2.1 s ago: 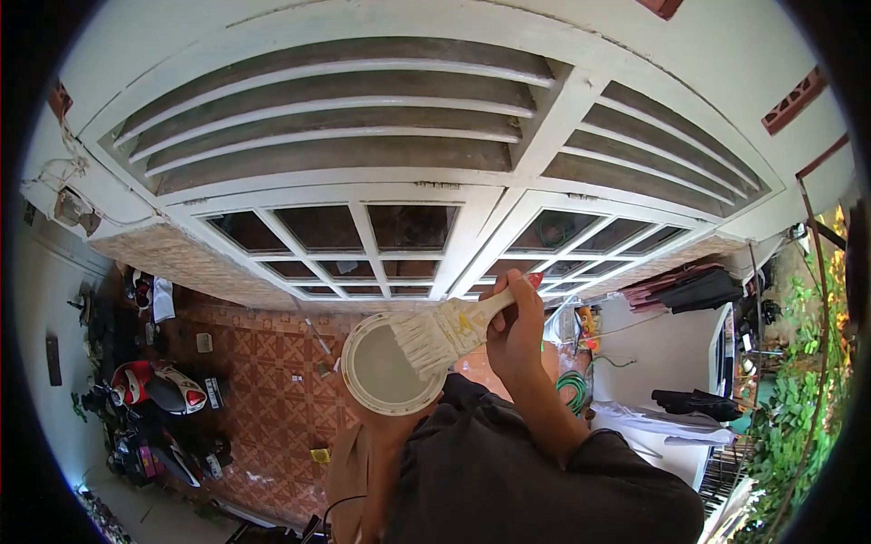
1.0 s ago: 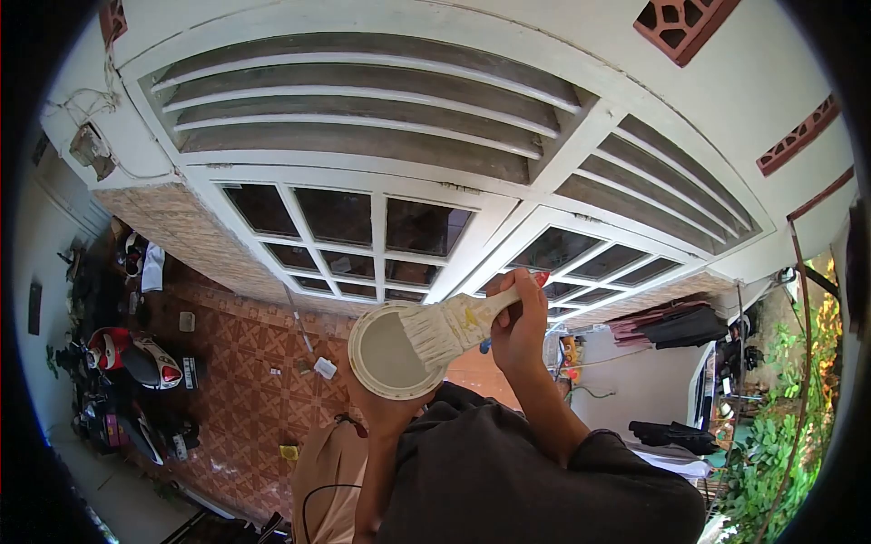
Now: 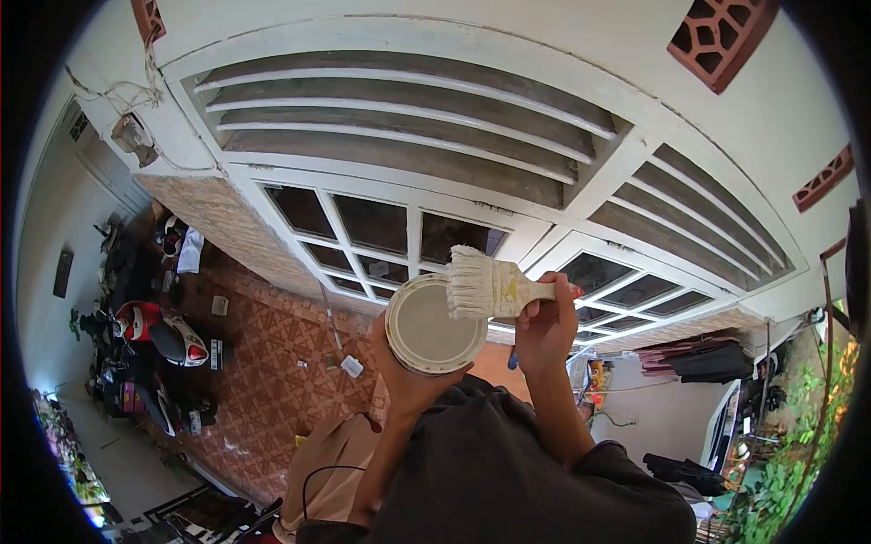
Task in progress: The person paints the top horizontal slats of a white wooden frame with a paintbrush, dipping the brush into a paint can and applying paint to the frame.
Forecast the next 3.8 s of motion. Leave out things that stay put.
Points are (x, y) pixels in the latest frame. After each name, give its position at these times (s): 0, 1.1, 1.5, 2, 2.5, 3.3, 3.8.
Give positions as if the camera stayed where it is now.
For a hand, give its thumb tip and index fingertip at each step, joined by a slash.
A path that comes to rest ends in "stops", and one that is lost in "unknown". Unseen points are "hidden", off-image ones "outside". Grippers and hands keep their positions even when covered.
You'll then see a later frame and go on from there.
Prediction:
open paint can: (435, 326) (399, 274) (428, 264) (435, 264) (431, 274) (438, 262) hidden
paintbrush with red-tipped handle: (506, 288) (453, 244) (491, 240) (489, 243) (476, 259) (520, 248) (540, 252)
left hand: (467, 364)/(392, 313) (428, 302)/(371, 268) (455, 297)/(434, 268) (442, 300)/(412, 271) (440, 298)/(401, 268) (464, 293)/(438, 258) unknown
right hand: (566, 278)/(545, 280) (488, 260)/(471, 250) (513, 269)/(504, 253) (500, 279)/(494, 259) (489, 293)/(483, 278) (540, 286)/(533, 269) (569, 288)/(557, 273)

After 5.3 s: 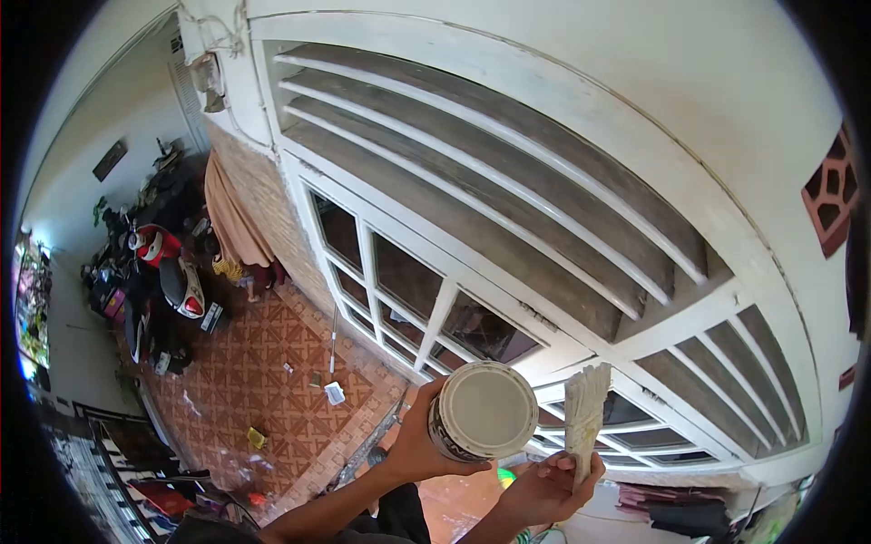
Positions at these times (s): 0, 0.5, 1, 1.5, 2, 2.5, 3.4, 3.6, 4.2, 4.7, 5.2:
open paint can: (483, 412) (437, 385) (402, 374) (356, 379) (310, 376) (315, 385) (281, 389) (286, 389) (280, 391) (292, 394) (301, 395)
paintbrush with red-tipped handle: (582, 424) (550, 396) (527, 348) (503, 231) (476, 257) (489, 252) (474, 212) (519, 249) (487, 227) (531, 248) (576, 274)
left hand: (488, 467)/(452, 379) (453, 447)/(403, 358) (426, 432)/(367, 351) (389, 435)/(336, 372) (355, 426)/(313, 379) (354, 428)/(307, 381) (306, 426)/(263, 381) (311, 428)/(269, 381) (304, 430)/(262, 379) (314, 437)/(272, 383) (316, 436)/(284, 385)
right hand: (601, 478)/(594, 450) (580, 455)/(567, 425) (544, 411)/(539, 378) (488, 281)/(512, 259) (462, 302)/(481, 279) (478, 297)/(498, 276) (466, 248)/(483, 234) (500, 278)/(516, 266) (472, 263)/(490, 250) (521, 279)/(533, 264) (553, 298)/(564, 284)

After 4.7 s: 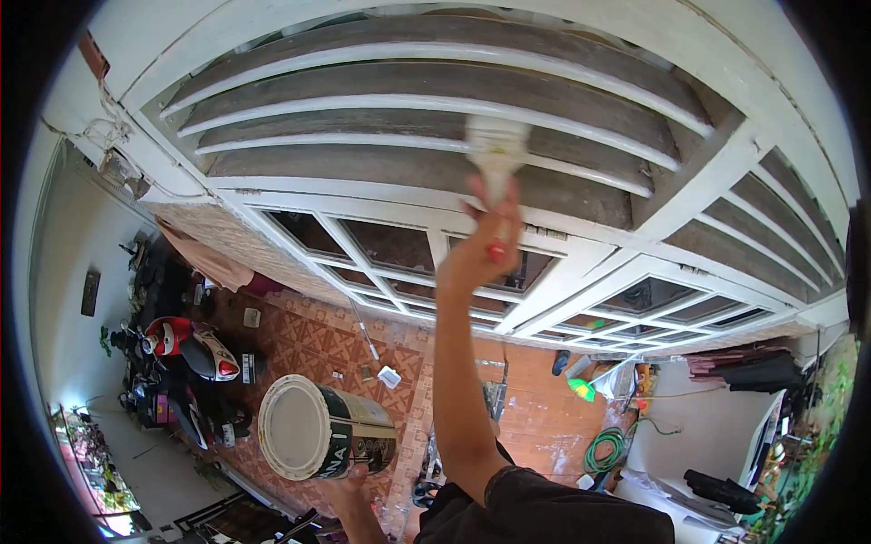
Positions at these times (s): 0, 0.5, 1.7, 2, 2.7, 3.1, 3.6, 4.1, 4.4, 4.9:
open paint can: (324, 430) (332, 426) (320, 434) (312, 436) (288, 448) (288, 446) (280, 440) (283, 427) (270, 427) (259, 435)
paintbrush with red-tipped handle: (497, 163) (562, 171) (311, 171) (471, 162) (385, 162) (309, 147) (283, 144) (317, 155) (216, 165) (270, 148)
left hand: (361, 466)/(304, 425) (362, 465)/(316, 420) (359, 473)/(306, 431) (355, 474)/(301, 435) (322, 484)/(269, 444) (317, 485)/(275, 445) (311, 476)/(267, 438) (311, 462)/(274, 429) (297, 457)/(274, 434) (281, 462)/(264, 440)
right hand: (500, 204)/(508, 179) (546, 209)/(553, 187) (337, 191)/(334, 173) (463, 216)/(470, 186) (381, 216)/(395, 185) (317, 188)/(317, 166) (294, 182)/(297, 159) (323, 196)/(325, 172) (233, 184)/(226, 166) (275, 184)/(277, 162)

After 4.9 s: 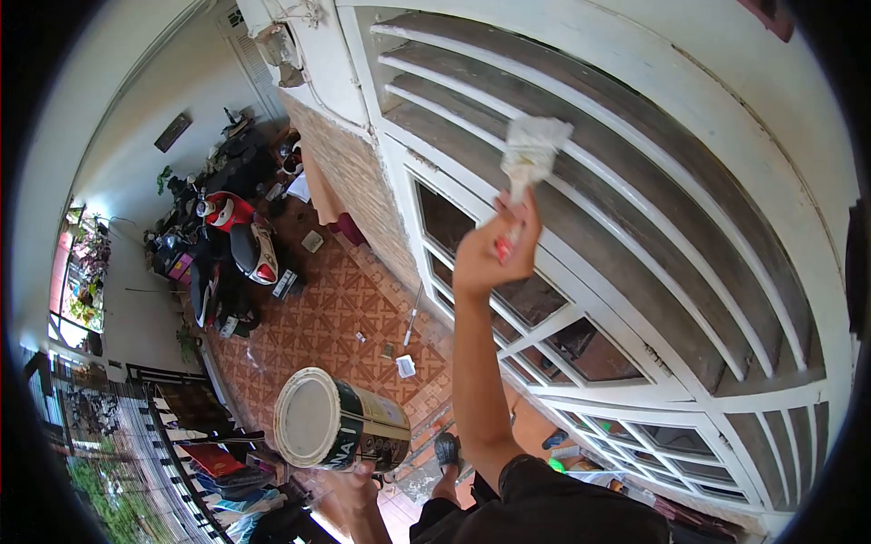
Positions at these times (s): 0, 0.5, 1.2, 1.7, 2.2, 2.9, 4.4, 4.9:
open paint can: (339, 420) (339, 422) (338, 415) (338, 423) (333, 444) (348, 456) (366, 423) (355, 422)
paintbrush with red-tipped handle: (525, 167) (543, 167) (399, 91) (547, 241) (474, 383) (406, 246) (368, 114) (365, 114)
left hand: (365, 465)/(331, 419) (363, 468)/(328, 418) (368, 463)/(325, 413) (362, 472)/(327, 421) (370, 489)/(334, 438) (381, 497)/(321, 438) (398, 462)/(342, 414) (384, 460)/(335, 414)
right hand: (511, 206)/(524, 186) (525, 206)/(537, 186) (401, 114)/(407, 96) (535, 292)/(546, 267) (498, 406)/(492, 392) (409, 241)/(412, 232) (346, 109)/(363, 99) (343, 109)/(360, 99)

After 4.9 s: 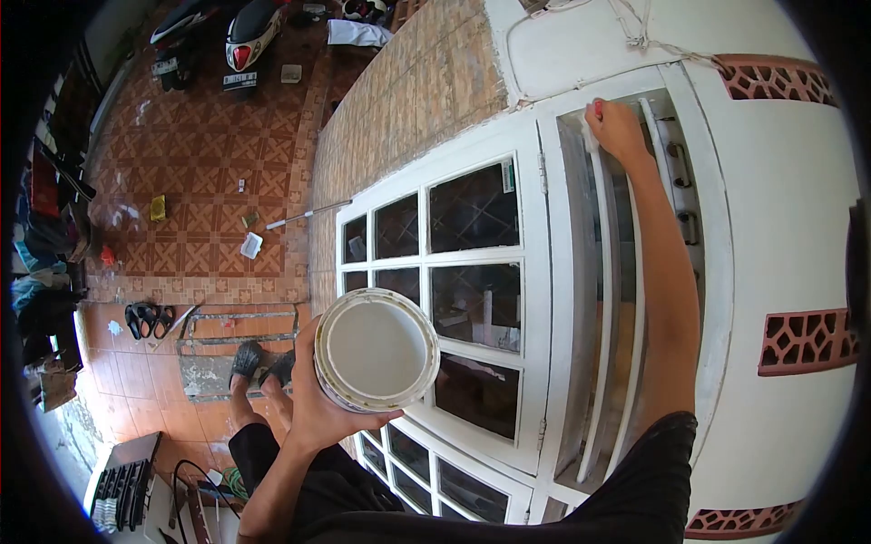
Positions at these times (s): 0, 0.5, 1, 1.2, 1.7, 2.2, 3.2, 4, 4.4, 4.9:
open paint can: (376, 351) (368, 339) (379, 341) (389, 349) (408, 373) (390, 395) (385, 446) (399, 459) (399, 426) (347, 353)
paintbrush with red-tipped handle: (589, 128) (603, 167) (605, 303) (603, 245) (602, 331) (603, 349) (579, 365) (548, 403) (677, 207) (665, 113)
left hand: (398, 418)/(338, 317) (386, 412)/(324, 305) (392, 413)/(345, 300) (398, 418)/(355, 316) (416, 441)/(376, 337) (410, 458)/(366, 372) (405, 508)/(367, 418) (408, 522)/(385, 430) (416, 494)/(368, 388) (386, 423)/(314, 333)
right hand: (590, 108)/(599, 118) (609, 157)/(618, 168) (612, 304)/(617, 308) (602, 260)/(607, 264) (596, 344)/(601, 346) (579, 361)/(589, 363) (556, 384)/(566, 383) (531, 419)/(539, 423) (677, 204)/(680, 211) (670, 104)/(676, 108)

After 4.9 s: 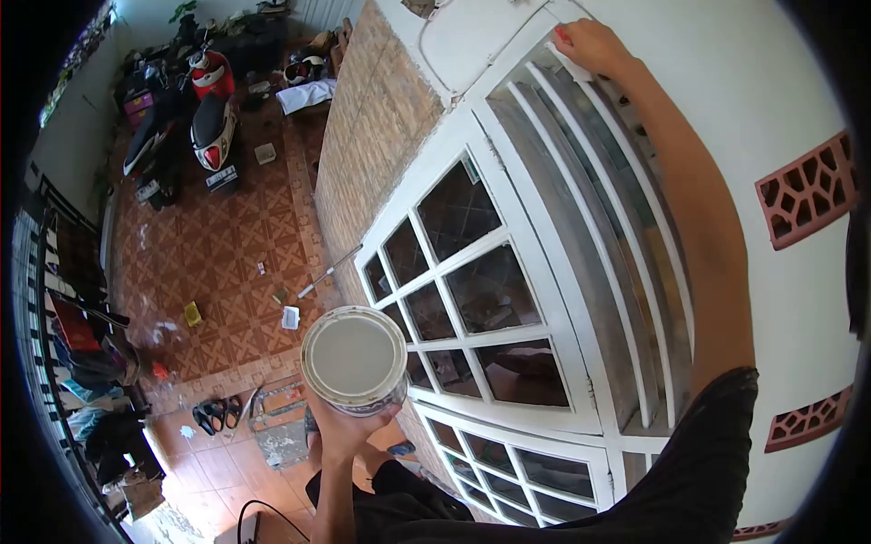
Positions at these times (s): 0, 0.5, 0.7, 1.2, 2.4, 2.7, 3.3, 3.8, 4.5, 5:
open paint can: (354, 360) (378, 361) (382, 363) (374, 370) (385, 362) (403, 360) (407, 373) (397, 371) (410, 376) (425, 388)
paintbrush with red-tipped handle: (559, 46) (571, 65) (583, 80) (561, 77) (630, 202) (637, 182) (650, 176) (633, 145) (667, 212) (671, 239)
left hand: (399, 409)/(327, 354) (424, 409)/(354, 353) (424, 412)/(354, 353) (420, 418)/(349, 355) (423, 417)/(354, 347) (443, 416)/(374, 342) (445, 429)/(379, 352) (434, 426)/(370, 350) (443, 436)/(380, 354) (453, 445)/(399, 366)
right hand: (557, 36)/(569, 36) (561, 47)/(577, 50) (566, 47)/(586, 51) (557, 72)/(567, 69) (629, 198)/(636, 200) (636, 199)/(646, 207) (644, 160)/(653, 166) (636, 116)/(647, 126) (666, 185)/(679, 199) (676, 254)/(684, 262)

